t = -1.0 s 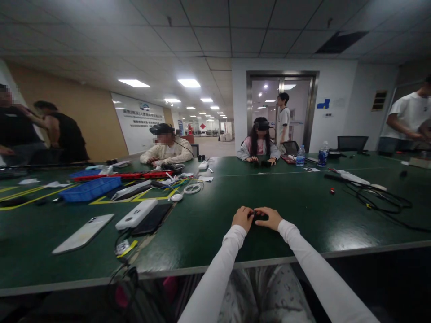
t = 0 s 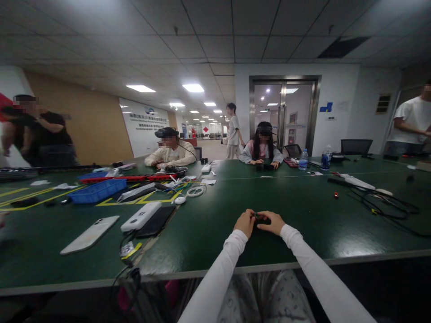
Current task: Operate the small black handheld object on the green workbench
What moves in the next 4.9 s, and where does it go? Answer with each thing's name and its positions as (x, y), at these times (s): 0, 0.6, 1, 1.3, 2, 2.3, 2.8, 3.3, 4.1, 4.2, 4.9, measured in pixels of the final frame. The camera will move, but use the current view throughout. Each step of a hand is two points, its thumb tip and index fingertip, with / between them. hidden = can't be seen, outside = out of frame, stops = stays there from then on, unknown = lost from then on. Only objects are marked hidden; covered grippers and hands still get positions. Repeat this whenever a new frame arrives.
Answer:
small black cap: (255, 216) (191, 218) (188, 219) (190, 219) (194, 219) (193, 217) (212, 216) (254, 216) (247, 209) (243, 207) (227, 211)
left hand: (253, 218)/(255, 214) (191, 216)/(191, 214) (187, 217)/(186, 215) (190, 218)/(189, 217) (194, 217)/(194, 215) (193, 216)/(194, 215) (211, 215)/(211, 214) (254, 218)/(254, 215) (246, 210)/(247, 206) (243, 208)/(243, 203) (227, 211)/(227, 208)

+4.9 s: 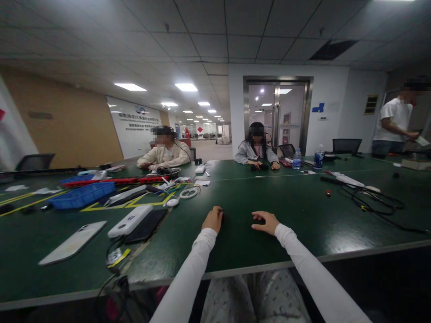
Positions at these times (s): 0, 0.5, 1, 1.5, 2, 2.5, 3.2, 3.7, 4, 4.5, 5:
small black cap: (221, 214) (189, 216) (185, 218) (188, 219) (189, 218) (196, 218) (251, 218) (243, 209) (246, 210) (241, 213) (187, 216)
left hand: (221, 213)/(221, 210) (188, 215)/(187, 213) (185, 217)/(184, 215) (188, 218)/(187, 216) (188, 217)/(189, 215) (195, 218)/(196, 216) (252, 220)/(253, 217) (243, 212)/(244, 207) (245, 212)/(245, 206) (240, 216)/(242, 212) (188, 216)/(187, 214)

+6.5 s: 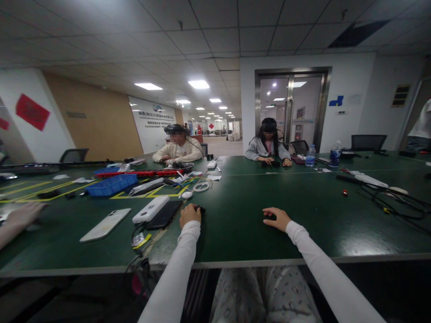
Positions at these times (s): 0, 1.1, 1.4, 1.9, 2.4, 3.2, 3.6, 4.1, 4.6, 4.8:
small black cap: (199, 209) (201, 210) (201, 210) (228, 210) (262, 212) (259, 207) (244, 207) (190, 207) (190, 210) (191, 210)
left hand: (199, 209)/(196, 208) (201, 208)/(197, 210) (201, 208)/(197, 210) (228, 210)/(226, 209) (263, 216)/(263, 214) (258, 209)/(259, 206) (244, 207)/(245, 206) (189, 206)/(188, 206) stops

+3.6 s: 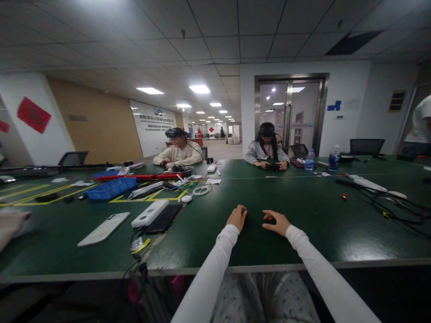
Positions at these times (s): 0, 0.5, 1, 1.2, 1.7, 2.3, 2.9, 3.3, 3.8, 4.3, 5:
small black cap: (244, 211) (190, 211) (190, 214) (191, 214) (193, 214) (218, 213) (263, 217) (246, 206) (261, 212) (242, 211) (194, 212)
left hand: (244, 212)/(245, 210) (190, 210)/(189, 209) (190, 213)/(189, 212) (191, 213)/(189, 213) (193, 214)/(192, 214) (217, 213)/(217, 213) (264, 220)/(265, 218) (247, 207)/(246, 204) (260, 213)/(260, 209) (241, 212)/(242, 209) (196, 211)/(194, 210)

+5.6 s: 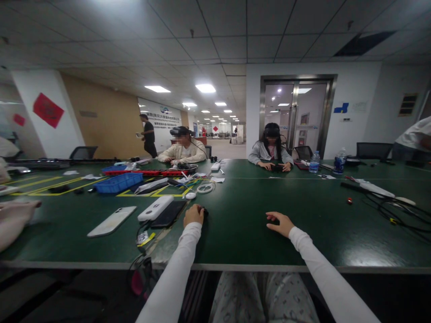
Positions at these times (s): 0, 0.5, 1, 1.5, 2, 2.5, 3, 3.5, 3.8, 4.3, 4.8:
small black cap: (203, 211) (203, 211) (233, 212) (265, 216) (247, 205) (255, 211) (198, 209) stops
left hand: (202, 209)/(201, 209) (204, 210)/(203, 211) (234, 212)/(234, 211) (266, 220)/(267, 217) (247, 205)/(247, 203) (254, 214)/(255, 211) (198, 208)/(198, 206) stops

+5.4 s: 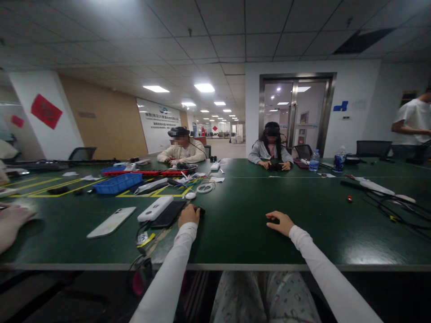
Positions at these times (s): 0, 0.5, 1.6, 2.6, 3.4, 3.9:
small black cap: (200, 211) (200, 211) (200, 212) (252, 215) (258, 212) (263, 214)
left hand: (199, 208)/(196, 210) (199, 209)/(196, 210) (197, 210)/(195, 210) (253, 216)/(252, 215) (258, 212)/(258, 210) (262, 215)/(263, 212)

